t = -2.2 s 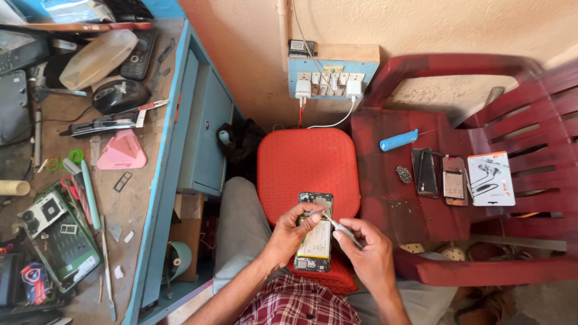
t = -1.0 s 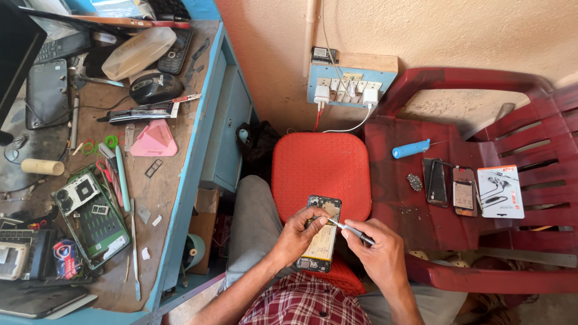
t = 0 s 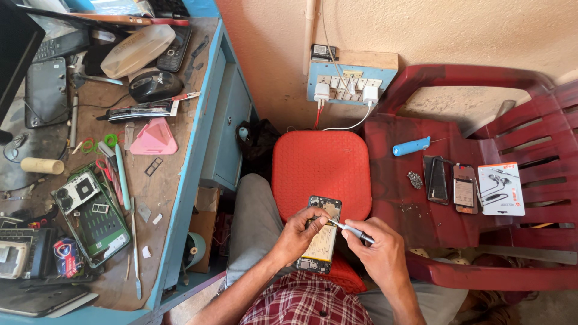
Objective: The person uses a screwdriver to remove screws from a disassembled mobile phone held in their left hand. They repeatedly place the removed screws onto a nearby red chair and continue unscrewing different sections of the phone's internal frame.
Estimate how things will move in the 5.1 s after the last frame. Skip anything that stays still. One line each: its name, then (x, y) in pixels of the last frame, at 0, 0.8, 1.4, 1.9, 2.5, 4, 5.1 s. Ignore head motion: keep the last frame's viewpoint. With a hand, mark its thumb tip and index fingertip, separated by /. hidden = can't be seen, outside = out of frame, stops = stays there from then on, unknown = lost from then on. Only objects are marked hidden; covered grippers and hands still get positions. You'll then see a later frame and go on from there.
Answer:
disassembled phone with exposed battery: (321, 236) (318, 236) (317, 234) (316, 234) (315, 224) (313, 218) (322, 212)
silver precision screwdriver: (353, 231) (351, 227) (330, 234) (326, 232) (325, 230) (320, 223) (366, 232)
left hand: (325, 219)/(330, 221) (324, 230)/(315, 193) (317, 230)/(296, 186) (317, 229)/(296, 187) (319, 232)/(298, 186) (313, 227)/(298, 185) (288, 197)/(290, 183)
right hand: (347, 233)/(349, 220) (342, 225)/(348, 216) (323, 233)/(328, 224) (320, 234)/(323, 223) (316, 228)/(325, 224) (312, 223)/(319, 203) (353, 221)/(352, 220)

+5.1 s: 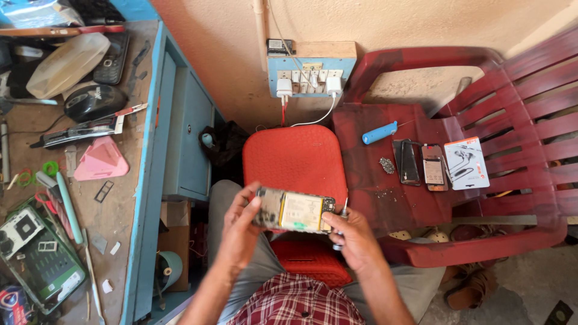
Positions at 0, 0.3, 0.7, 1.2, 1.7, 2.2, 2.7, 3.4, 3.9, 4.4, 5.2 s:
disassembled phone with exposed battery: (294, 211) (287, 249) (293, 247) (295, 248) (292, 240) (291, 240) (288, 230) (288, 225) (289, 224) (291, 225) (299, 255)
silver precision screwdriver: (341, 225) (332, 224) (342, 228) (337, 225) (328, 221) (307, 223) (306, 225) (301, 221) (307, 226) (304, 224) (325, 215)
left hand: (256, 202)/(259, 186) (292, 237)/(299, 238) (300, 213)/(306, 220) (306, 219)/(309, 219) (296, 211)/(297, 213) (295, 214)/(297, 214) (294, 213)/(288, 219) (291, 215)/(285, 218) (294, 216)/(285, 220) (295, 218)/(288, 220) (301, 221)/(299, 226)
right hand: (327, 216)/(326, 215) (313, 235)/(309, 231) (324, 225)/(325, 229) (319, 222)/(316, 220) (323, 225)/(328, 212) (303, 226)/(305, 212) (298, 228)/(306, 217) (300, 218)/(303, 214) (301, 227)/(306, 208) (303, 218)/(306, 210) (316, 217)/(316, 213)

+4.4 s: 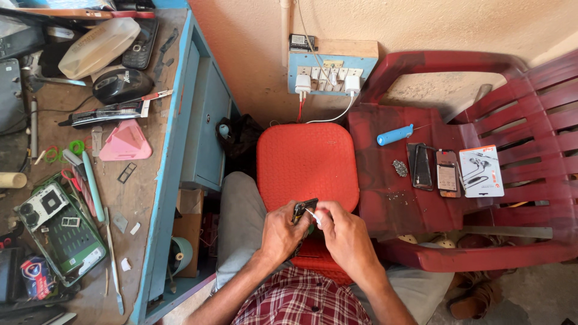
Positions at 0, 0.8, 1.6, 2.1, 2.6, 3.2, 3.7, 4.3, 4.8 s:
disassembled phone with exposed battery: (304, 219) (311, 249) (315, 257) (314, 257) (314, 256) (315, 255) (308, 252) (290, 244) (287, 236)
silver precision screwdriver: (318, 218) (338, 211) (349, 222) (350, 228) (346, 224) (345, 222) (343, 219) (445, 176) (439, 167)
left hand: (309, 212)/(302, 214) (315, 216)/(312, 221) (303, 224)/(313, 233) (303, 219)/(312, 230) (302, 220)/(312, 231) (305, 224)/(315, 228) (302, 219)/(309, 222) (283, 213)/(291, 215) (276, 208)/(284, 208)
right hand: (318, 212)/(321, 205) (330, 212)/(329, 209) (337, 227)/(337, 223) (348, 222)/(338, 221) (335, 227)/(338, 226) (334, 225)/(335, 226) (337, 220)/(336, 223) (439, 174)/(444, 171) (433, 164)/(439, 163)

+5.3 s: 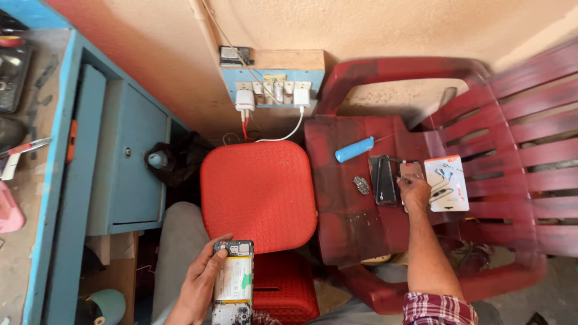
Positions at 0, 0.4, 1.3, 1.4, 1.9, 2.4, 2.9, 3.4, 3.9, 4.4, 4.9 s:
disassembled phone with exposed battery: (234, 283) (230, 287) (249, 314) (248, 316) (246, 316) (246, 317) (240, 321) (233, 323) (235, 323) outside outside
silver precision screwdriver: (404, 180) (410, 171) (285, 290) (285, 292) (282, 297) (280, 300) (281, 301) (253, 317) (251, 318) outside outside
left hand: (223, 251)/(232, 238) (221, 254)/(225, 238) (248, 275)/(262, 270) (247, 274)/(261, 271) (246, 276)/(258, 274) (246, 279)/(256, 275) (240, 285)/(249, 263) (236, 293)/(213, 249) (235, 299)/(223, 263) (238, 293)/(235, 283) (241, 296)/(236, 284)
right hand: (397, 176)/(403, 172) (402, 169)/(409, 165) (278, 295)/(279, 276) (277, 296)/(278, 279) (273, 301)/(274, 282) (274, 303)/(273, 286) (274, 302)/(277, 286) (247, 317)/(248, 300) (246, 320)/(246, 303) outside/(244, 311) outside/(238, 314)

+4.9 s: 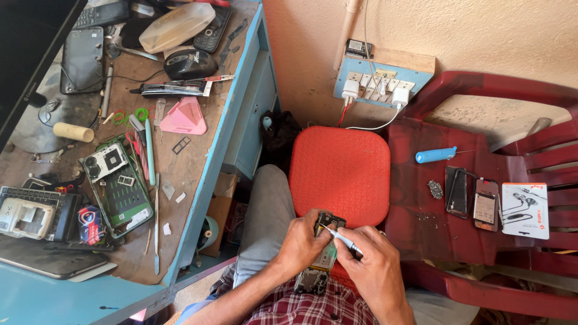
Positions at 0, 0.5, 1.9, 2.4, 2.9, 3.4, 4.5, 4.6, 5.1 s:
disassembled phone with exposed battery: (322, 253) (321, 250) (324, 234) (321, 225) (312, 214) (301, 198) (308, 252) (309, 250) (295, 236)
silver precision screwdriver: (345, 241) (340, 236) (341, 238) (339, 232) (321, 217) hidden outside (58, 187) (389, 221)
left hand: (332, 227)/(327, 220) (331, 227)/(325, 219) (328, 227)/(324, 210) (326, 220)/(322, 204) (319, 206)/(313, 197) (293, 178)/(280, 159) (316, 225)/(320, 222) (318, 226)/(322, 224) (301, 206)/(300, 209)
right hand: (338, 241)/(341, 229) (336, 239)/(341, 228) (334, 234)/(340, 220) (332, 229)/(335, 216) (327, 209)/(324, 204) (309, 200)/(309, 187) (55, 213)/outside (112, 215)/(48, 148) (383, 230)/(376, 234)

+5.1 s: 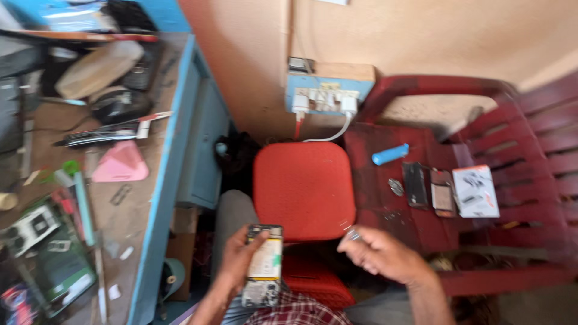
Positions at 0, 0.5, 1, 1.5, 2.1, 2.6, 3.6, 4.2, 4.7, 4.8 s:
disassembled phone with exposed battery: (264, 265) (266, 259) (264, 256) (301, 248) (307, 268) (303, 267) (293, 263) (291, 258) (289, 248) (290, 244)
silver precision screwdriver: (354, 236) (438, 199) (427, 189) (412, 190) (337, 245) (339, 248) (339, 245) (329, 244) (318, 238) (324, 240)
left hand: (267, 234)/(266, 236) (268, 233)/(269, 236) (265, 232)/(266, 235) (305, 219)/(312, 217) (314, 237)/(322, 233) (312, 237)/(318, 236) (300, 236)/(301, 217) (299, 241)/(295, 214) (294, 242)/(292, 217) (294, 243)/(292, 219)
right hand: (349, 246)/(344, 251) (426, 196)/(428, 197) (421, 189)/(427, 186) (415, 199)/(414, 193) (339, 245)/(335, 243) (334, 249)/(337, 241) (329, 242)/(334, 233) (321, 240)/(326, 234) (317, 235)/(322, 228) (318, 233)/(323, 225)

